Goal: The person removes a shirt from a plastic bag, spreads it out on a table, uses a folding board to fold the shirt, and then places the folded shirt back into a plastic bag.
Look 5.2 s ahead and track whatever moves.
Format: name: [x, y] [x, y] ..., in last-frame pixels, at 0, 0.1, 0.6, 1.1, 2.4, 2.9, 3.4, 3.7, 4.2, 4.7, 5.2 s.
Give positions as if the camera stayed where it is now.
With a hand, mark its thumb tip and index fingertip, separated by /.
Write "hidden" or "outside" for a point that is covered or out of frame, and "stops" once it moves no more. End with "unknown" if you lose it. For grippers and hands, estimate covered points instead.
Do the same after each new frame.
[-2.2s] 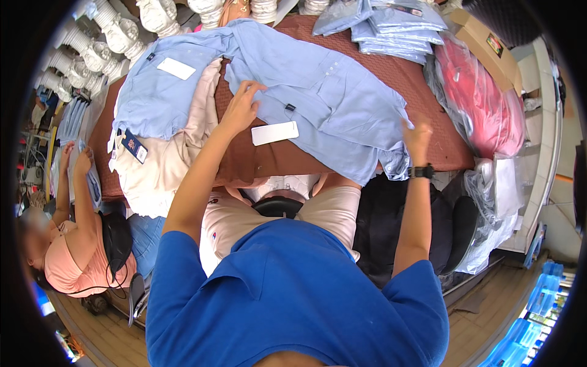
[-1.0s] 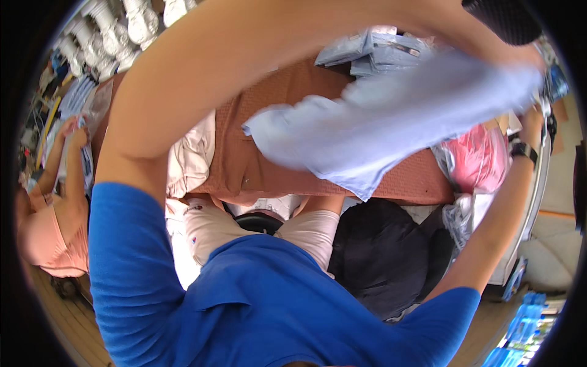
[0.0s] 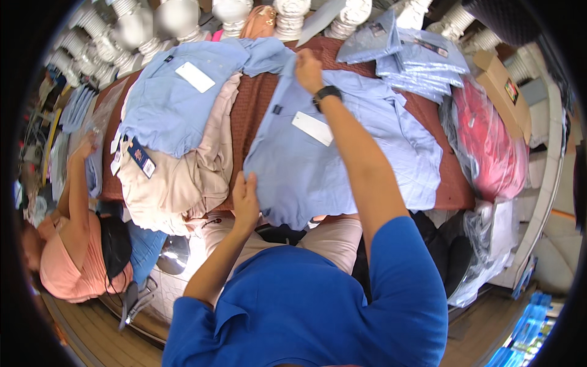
light blue shirt: [341, 147] [339, 143] [330, 149] [327, 146] [331, 150] [329, 159] [327, 147] [327, 147] [327, 147] [323, 139] [329, 139]
white hang tag: [313, 128] [300, 131] [288, 134] [288, 134] [288, 134] [288, 134] [284, 136] [277, 137] [221, 108] hidden hidden
left hand: [252, 173]/[257, 176] [242, 179]/[246, 181] [234, 159]/[222, 151] [256, 81]/[248, 71] [244, 194]/[234, 194] [236, 199]/[230, 198] [289, 153]/[292, 127] [274, 146]/[277, 131] [207, 111]/[205, 107] [215, 133]/[218, 124] [239, 146]/[230, 144]
right hand: [297, 56]/[298, 53] [282, 64]/[284, 62] [308, 101]/[310, 87] [410, 134]/[408, 130] [415, 209]/[425, 206] [426, 212]/[427, 214] [369, 156]/[382, 143] [328, 149]/[335, 131] [242, 121]/[234, 115] [251, 108]/[246, 105] [246, 111]/[240, 103]

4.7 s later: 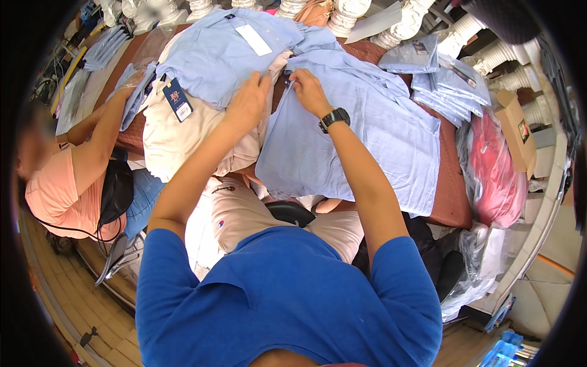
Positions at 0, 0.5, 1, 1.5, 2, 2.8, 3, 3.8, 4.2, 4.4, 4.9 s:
clear plastic bag: [493, 250] [493, 250] [493, 250] [493, 250] [493, 250] [493, 250] [493, 250] [490, 250] [490, 252] [489, 248] [486, 213]
cardboard folding board: [493, 250] [493, 250] [493, 250] [493, 250] [493, 250] [493, 250] [493, 250] [490, 250] [491, 252] [490, 248] [484, 218]
left hand: [261, 95]/[267, 87] [275, 116]/[266, 112] [300, 105]/[306, 90] [321, 91]/[316, 74] [312, 88]/[314, 70] [308, 154]/[314, 131] stops
right hand: [296, 84]/[293, 79] [291, 84]/[289, 76] [393, 126]/[402, 117] [410, 134]/[417, 124] [412, 129]/[422, 124] [396, 178]/[415, 175] [418, 188]/[432, 188] [481, 273]/[477, 278] [487, 277]/[484, 284] [490, 273]/[486, 281] [489, 256]/[493, 252]

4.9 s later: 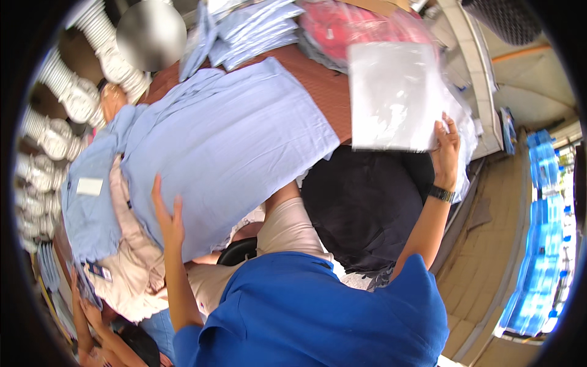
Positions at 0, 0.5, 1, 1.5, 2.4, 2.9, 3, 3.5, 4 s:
clear plastic bag: [394, 87] [230, 187] [227, 184] [226, 183] [228, 179] [224, 183] stops
cardboard folding board: [394, 96] [258, 172] [250, 169] stops
left hand: [180, 194]/[162, 175] [176, 158]/[166, 139] [188, 162]/[187, 157] [190, 163]/[189, 153] [178, 173]/[176, 171] [205, 181]/[195, 186] [205, 180]/[194, 186] [190, 179]/[194, 187] [183, 191]/[176, 185]
right hand: [440, 123]/[442, 114] [282, 122]/[277, 114] [201, 160]/[195, 159] [202, 161]/[192, 154] [201, 160]/[195, 158] [194, 174]/[194, 158] stops

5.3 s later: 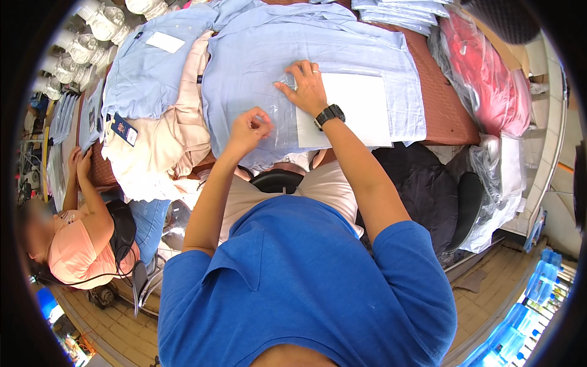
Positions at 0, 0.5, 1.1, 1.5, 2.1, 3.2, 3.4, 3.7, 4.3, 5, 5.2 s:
clear plastic bag: [323, 110] [318, 110] [318, 111] [323, 111] [362, 89] [423, 12] outside outside outside outside outside
cardboard folding board: [343, 110] [343, 110] [338, 111] [339, 109] [275, 87] [258, 91] [258, 91] [258, 91] [258, 91] [250, 95] [245, 94]
left hand: [272, 126]/[269, 123] [242, 127]/[245, 122] [272, 104]/[274, 97] [288, 98]/[286, 94] [227, 76]/[225, 80] [350, 1]/outside outside outside outside [220, 70]/[222, 55] [215, 78]/[216, 62]
right hand: [279, 85]/[289, 71] [279, 84]/[288, 71] [378, 102]/[388, 96] [385, 97]/[389, 98] [422, 89]/[423, 92] [491, 34]/[486, 24] [485, 3]/outside outside outside [314, 52]/[312, 35] [269, 71]/[266, 51]

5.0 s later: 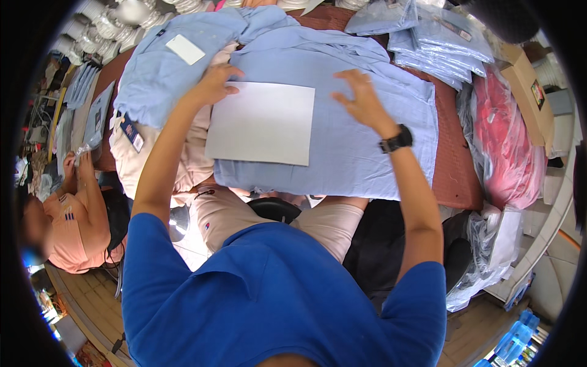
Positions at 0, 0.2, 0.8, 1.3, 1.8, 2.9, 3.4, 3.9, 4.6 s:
light blue shirt: [328, 119] [328, 119] [328, 119] [328, 119] [328, 119] [331, 120] [346, 126] stops
cardboard folding board: [261, 123] [257, 121] [266, 65] [271, 104] [267, 105] [267, 105] [289, 118] [288, 116] [292, 114]
left hand: [236, 89]/[240, 74] [229, 96]/[233, 79] [225, 110]/[226, 98] [208, 120]/[214, 105] [220, 125]/[220, 105] [420, 201]/[427, 196] [428, 209]/[440, 204] [233, 92]/[230, 80] [239, 80]/[238, 67]
right hand: [335, 92]/[337, 73] [285, 104]/[285, 81] [303, 99]/[284, 80] [288, 137]/[275, 120] [334, 129]/[345, 111] [428, 108]/[434, 108] [446, 116]/[451, 114] [343, 109]/[346, 95] [310, 111]/[318, 94]

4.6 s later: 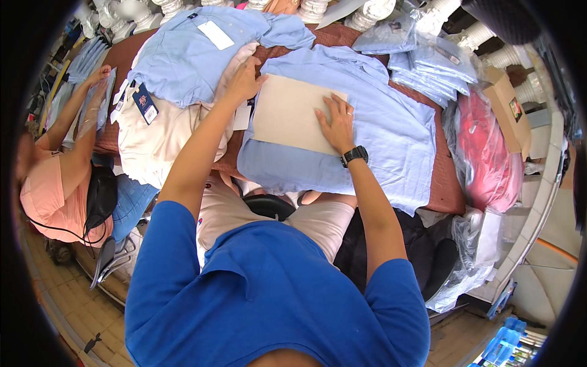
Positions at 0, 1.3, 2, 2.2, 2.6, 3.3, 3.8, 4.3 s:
left hand: [256, 75]/[257, 63] [259, 101]/[265, 92] [236, 132]/[246, 107] [237, 133]/[248, 104] [234, 133]/[250, 112] [233, 132]/[250, 109] [235, 121]/[250, 108] [243, 129]/[251, 108]
right hand: [318, 113]/[326, 99] [291, 137]/[295, 111] [282, 138]/[279, 121] [278, 143]/[272, 126] [277, 143]/[270, 128] [272, 145]/[268, 130] [272, 145]/[270, 130] [277, 144]/[274, 127]

